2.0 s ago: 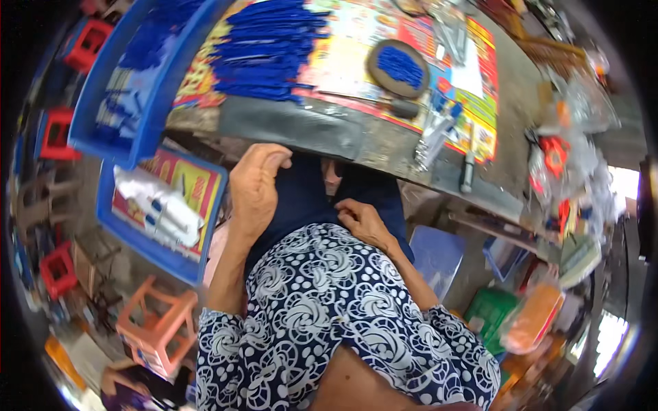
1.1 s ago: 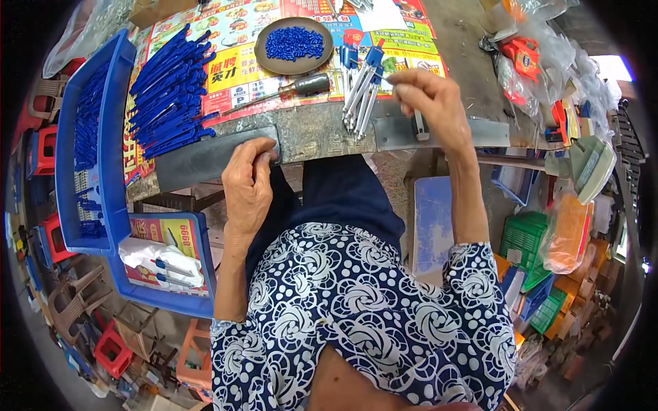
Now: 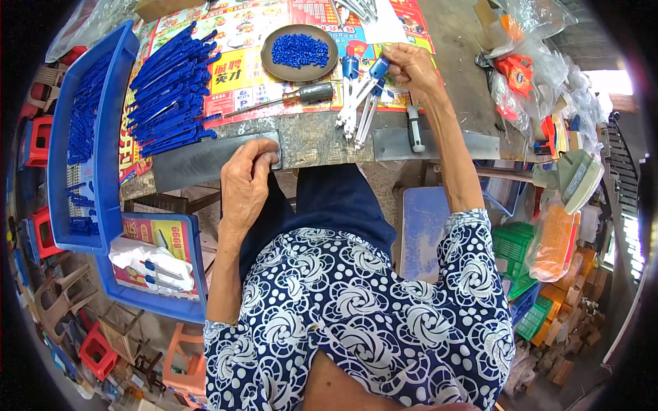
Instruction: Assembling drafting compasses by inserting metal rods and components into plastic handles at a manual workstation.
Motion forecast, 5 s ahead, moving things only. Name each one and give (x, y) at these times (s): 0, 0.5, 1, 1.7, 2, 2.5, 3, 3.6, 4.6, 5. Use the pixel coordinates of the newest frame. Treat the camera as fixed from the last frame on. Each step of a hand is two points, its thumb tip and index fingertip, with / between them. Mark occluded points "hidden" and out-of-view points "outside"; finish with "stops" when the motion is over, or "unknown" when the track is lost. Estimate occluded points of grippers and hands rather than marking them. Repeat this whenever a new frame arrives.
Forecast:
silver drafting compass with blue head and red tip: (364, 89) (343, 130) (320, 150) (327, 154) (327, 157) (328, 159) (325, 161) (324, 164) (321, 176) (317, 178)
left hand: (266, 155)/(271, 148) (284, 145)/(305, 144) (280, 157)/(312, 161) (291, 162)/(320, 164) (292, 164)/(320, 166) (294, 167)/(322, 167) (307, 181)/(322, 171) (308, 186)/(321, 175) (307, 179)/(317, 189) (314, 191)/(315, 193)
right hand: (386, 48)/(385, 57) (366, 67)/(357, 75) (318, 91)/(317, 96) (326, 100)/(325, 105) (325, 102)/(325, 108) (328, 102)/(328, 110) (323, 105)/(324, 112) (320, 107)/(321, 113) (313, 119)/(314, 125) (309, 121)/(316, 129)

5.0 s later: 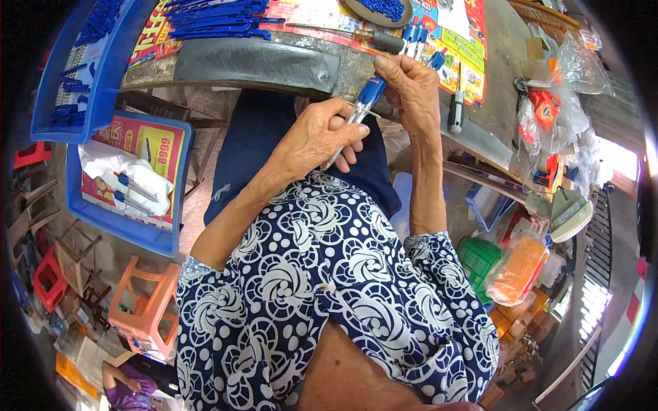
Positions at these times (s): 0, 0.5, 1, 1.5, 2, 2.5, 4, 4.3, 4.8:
left hand: (363, 127)/(357, 131) (357, 119)/(366, 130) (355, 117)/(370, 119) (343, 95)/(367, 103) (338, 85)/(367, 104) (338, 86)/(363, 108) stops
right hand: (380, 60)/(378, 72) (380, 52)/(370, 71) (375, 56)/(367, 67) (379, 56)/(371, 65) (375, 55)/(367, 66) stops

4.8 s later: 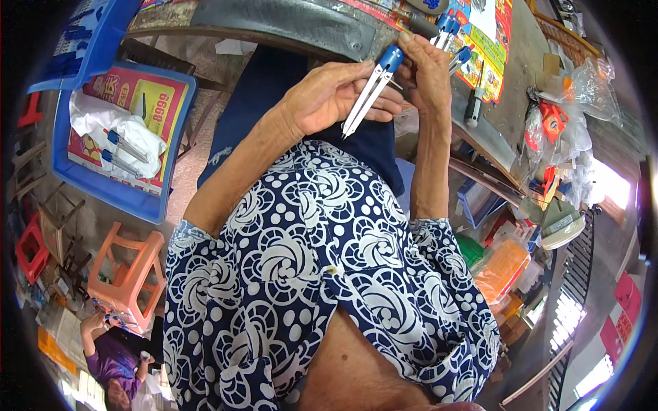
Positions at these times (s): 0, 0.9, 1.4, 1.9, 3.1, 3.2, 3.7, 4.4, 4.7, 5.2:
silver drafting compass with blue head and red tip: (373, 87) (373, 88) (373, 89) (380, 86) (370, 79) (365, 65) outside outside outside outside
left hand: (367, 61)/(393, 83) (365, 63)/(391, 83) (363, 63)/(390, 83) (376, 87)/(386, 59) (362, 68)/(374, 61) (354, 56)/(367, 48) outside outside outside outside
right hand: (406, 37)/(395, 45) (408, 37)/(397, 47) (410, 37)/(396, 44) (432, 38)/(407, 24) (407, 33)/(388, 33) (409, 30)/(390, 32) (397, 37)/(381, 35) (384, 45)/(376, 37) stops

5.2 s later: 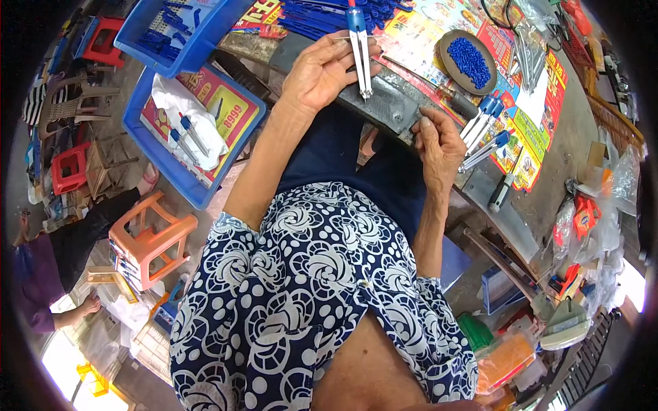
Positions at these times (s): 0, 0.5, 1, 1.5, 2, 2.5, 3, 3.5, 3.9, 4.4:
silver drafting compass with blue head and red tip: (360, 49) (361, 54) (352, 64) (352, 68) (338, 67) (321, 72) (330, 74) (322, 76) (312, 79) (315, 75)
left hand: (342, 42)/(357, 35) (345, 40)/(355, 39) (344, 49)/(349, 46) (348, 60)/(351, 53) (241, 176)/(257, 148) (230, 147)/(276, 124) (255, 176)/(264, 152) (239, 180)/(233, 165) (227, 179)/(222, 169) (221, 169)/(216, 162)

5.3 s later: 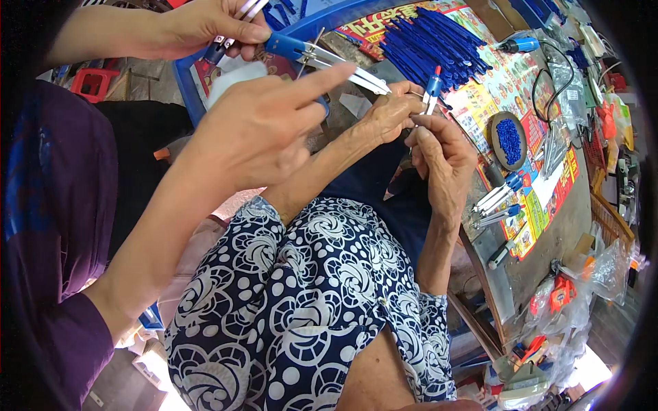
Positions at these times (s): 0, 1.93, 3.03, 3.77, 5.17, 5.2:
silver drafting compass with blue head and red tip: (428, 107) (430, 113) (436, 119) (442, 135) stops
silver drafting compass with blue head and red tip: (324, 61) (324, 61) (461, 148) (453, 162) stops
left hand: (309, 138)/(309, 130) (371, 99)/(370, 95) (440, 112)/(443, 107) (465, 141)/(462, 127) stops
right hand: (425, 129)/(418, 119) (480, 142)/(500, 106) (460, 168)/(449, 150) (450, 183)/(436, 165) (446, 186)/(435, 175) (446, 186)/(436, 174)

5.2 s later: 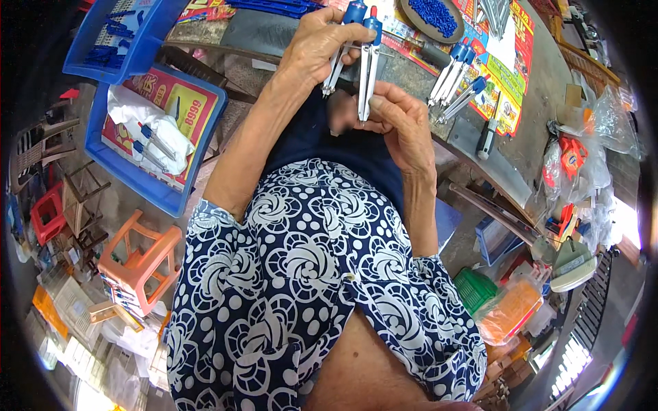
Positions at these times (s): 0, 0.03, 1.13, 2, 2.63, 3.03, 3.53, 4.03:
right hand: (377, 97)/(359, 90) (377, 96)/(360, 89) (382, 75)/(368, 69) unknown

